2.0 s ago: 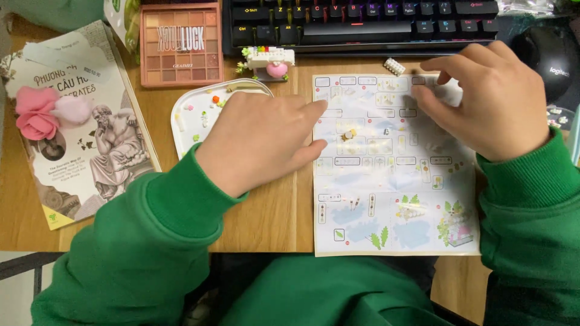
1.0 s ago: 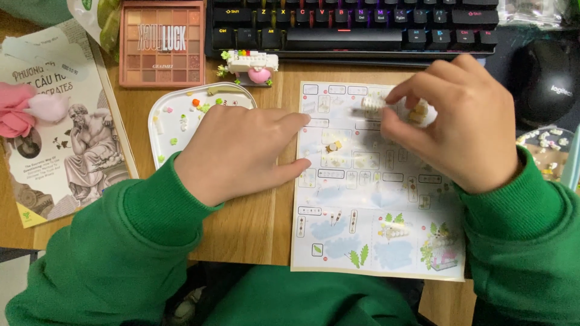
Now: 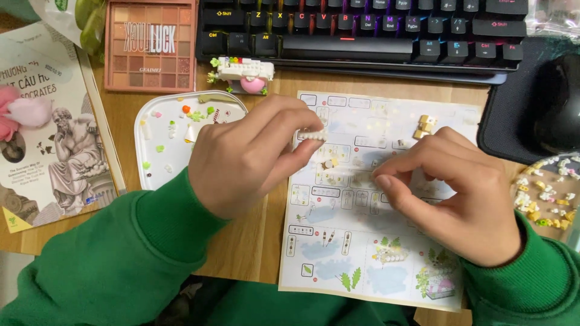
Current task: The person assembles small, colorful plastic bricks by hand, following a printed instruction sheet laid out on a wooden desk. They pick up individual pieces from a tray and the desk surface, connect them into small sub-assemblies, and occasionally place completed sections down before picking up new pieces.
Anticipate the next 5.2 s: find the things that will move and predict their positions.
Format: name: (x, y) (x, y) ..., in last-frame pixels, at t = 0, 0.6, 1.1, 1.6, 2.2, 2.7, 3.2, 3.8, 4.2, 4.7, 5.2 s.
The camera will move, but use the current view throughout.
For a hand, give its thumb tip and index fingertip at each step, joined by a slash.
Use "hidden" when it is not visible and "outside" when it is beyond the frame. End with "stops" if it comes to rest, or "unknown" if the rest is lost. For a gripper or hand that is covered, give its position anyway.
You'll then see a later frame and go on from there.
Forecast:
long white studded brick assembly: (312, 136) (309, 133) (303, 129) (321, 156) (321, 150) (316, 144) (353, 213) (361, 196) (353, 191) (331, 175) (327, 170)
left hand: (317, 134)/(312, 129) (301, 134)/(308, 122) (302, 129)/(301, 124) (309, 149)/(321, 145) (329, 157)/(313, 139) (312, 139)/(317, 137) (343, 208)/(366, 196) (350, 221)/(349, 184) (354, 202)/(342, 181) (331, 172)/(313, 174) (327, 169)/(307, 172)
right hand: (379, 177)/(381, 177) (384, 169)/(383, 169) (390, 164)/(391, 162) (401, 155)/(397, 153) (398, 159)/(396, 155) (398, 162)/(391, 155) (365, 214)/(355, 197) (371, 207)/(371, 185) (363, 199)/(359, 181) (442, 131)/(435, 109) (455, 124)/(441, 102)

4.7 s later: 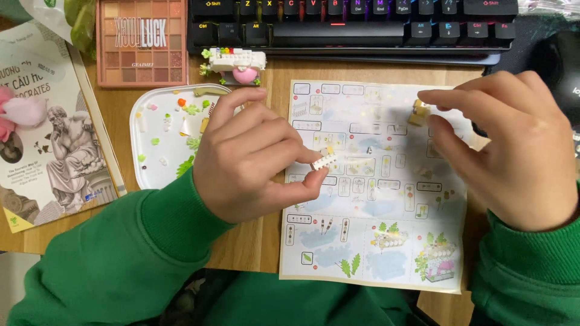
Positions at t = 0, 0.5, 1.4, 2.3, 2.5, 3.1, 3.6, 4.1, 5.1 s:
long white studded brick assembly: (324, 162) (320, 158) (323, 154) (317, 154) (318, 154) (317, 153) (317, 152) (319, 152) (331, 155)
small yellow and white brick: (416, 120) (416, 120) (416, 120) (406, 127) (405, 130) (405, 136) (407, 136) (390, 145) (347, 174)
right hand: (434, 115)/(426, 93) (448, 107)/(432, 86) (434, 117)/(437, 111) (415, 127)/(420, 121) (415, 132)/(419, 126) (413, 139)/(419, 136) (414, 141)/(419, 135) (400, 152)/(400, 144) (354, 188)/(355, 170)

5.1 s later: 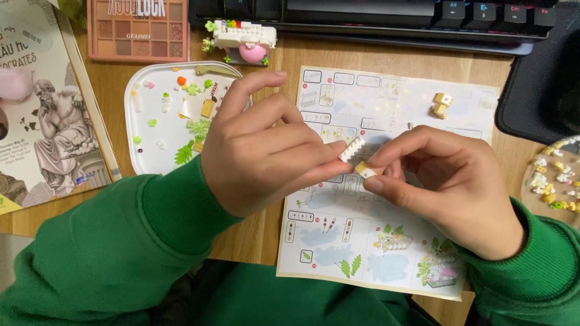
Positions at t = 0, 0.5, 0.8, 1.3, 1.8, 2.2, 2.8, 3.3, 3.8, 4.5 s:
long white studded brick assembly: (352, 149) (360, 152) (363, 152) (366, 171) (366, 180) (357, 186) (356, 179) (358, 180) (357, 176) (359, 171)
small yellow and white brick: (365, 170) (359, 166) (361, 166) (364, 184) (367, 196) (359, 205) (358, 194) (367, 182) (364, 187) (359, 183)
left hand: (352, 158)/(335, 149) (353, 156)/(345, 148) (350, 153)/(348, 147) (349, 186)/(351, 170) (355, 202)/(352, 190) (349, 209)/(339, 204) (352, 202)/(340, 194) (353, 202)/(330, 195) (350, 204)/(333, 194) (345, 198)/(341, 191)
right hand: (371, 185)/(373, 166) (367, 183)/(412, 174) (371, 183)/(410, 175) (372, 199)/(389, 179) (371, 211)/(380, 190) (369, 216)/(368, 204) (371, 204)/(365, 190) (379, 190)/(396, 180) (375, 194)/(387, 185) (369, 192)/(389, 186)

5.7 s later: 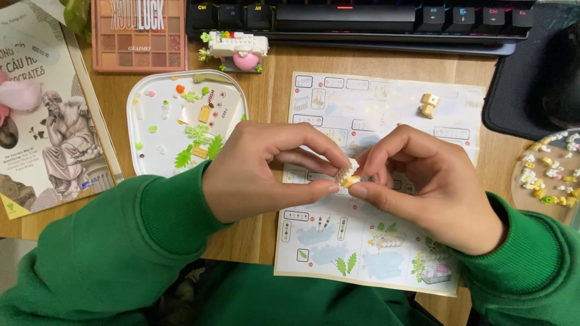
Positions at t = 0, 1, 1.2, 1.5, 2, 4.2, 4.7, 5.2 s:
long white studded brick assembly: (346, 170) (314, 128) (301, 120) (301, 120) (293, 101) hidden hidden (308, 122)
small yellow and white brick: (351, 181) (374, 155) (382, 141) (384, 139) (388, 135) hidden (377, 126) (360, 106)
left hand: (331, 187)/(343, 165) (313, 145)/(321, 113) (298, 130)/(307, 103) (299, 132)/(306, 107) (285, 115)/(298, 85) (301, 108)/(299, 110) (297, 107)/(292, 115) (306, 131)/(311, 106)
right hand: (356, 193)/(367, 174) (376, 164)/(390, 148) (387, 151)/(402, 132) (388, 148)/(391, 127) (392, 142)/(393, 114) unknown

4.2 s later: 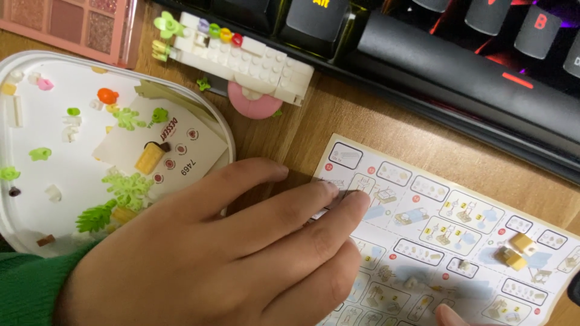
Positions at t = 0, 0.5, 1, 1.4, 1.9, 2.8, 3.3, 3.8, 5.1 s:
long white studded brick assembly: hidden hidden (344, 295) outside outside outside outside outside outside
small yellow and white brick: hidden (443, 285) (452, 298) outside outside outside outside outside outside
left hand: (336, 240)/(331, 239) (328, 235)/(316, 245) (332, 294)/(365, 287) outside outside outside outside outside outside

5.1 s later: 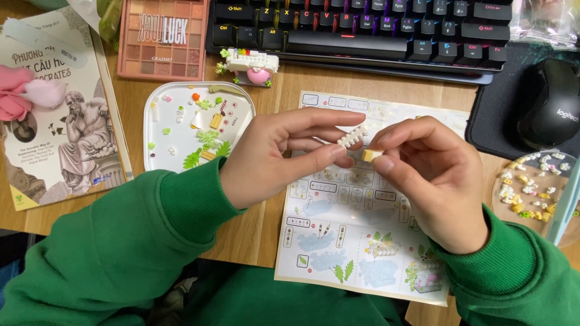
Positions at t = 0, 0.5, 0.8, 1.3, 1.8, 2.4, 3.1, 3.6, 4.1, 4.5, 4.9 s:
long white studded brick assembly: (352, 137) (352, 138) (352, 144) (349, 147) (351, 150) (357, 155) (353, 152) (338, 127) (338, 130) (341, 130) (347, 148)
small yellow and white brick: (371, 156) (371, 150) (363, 154) (356, 154) (356, 157) (359, 164) (355, 160) (342, 134) (342, 136) (345, 139) (351, 158)
small yellow and white brick: (422, 121) (422, 121) (422, 121) (422, 121) (422, 121) (422, 121) (422, 121) (422, 121) (423, 121) (425, 112) (372, 162)
left hand: (341, 157)/(357, 121) (338, 157)/(355, 118) (344, 169)/(359, 126) (344, 169)/(357, 131) (345, 169)/(355, 138) (345, 171)/(360, 140) (346, 175)/(360, 136) (334, 144)/(342, 107) (333, 146)/(342, 110) (333, 150)/(342, 114) (342, 167)/(353, 134)
right hand: (378, 160)/(386, 146) (380, 153)/(388, 139) (371, 163)/(383, 143) (365, 165)/(378, 153) (362, 165)/(375, 159) (361, 174)/(381, 164) (358, 171)/(378, 153) (439, 135)/(439, 114) (432, 127)/(432, 112) (433, 119)/(440, 112) (377, 166)/(382, 155)

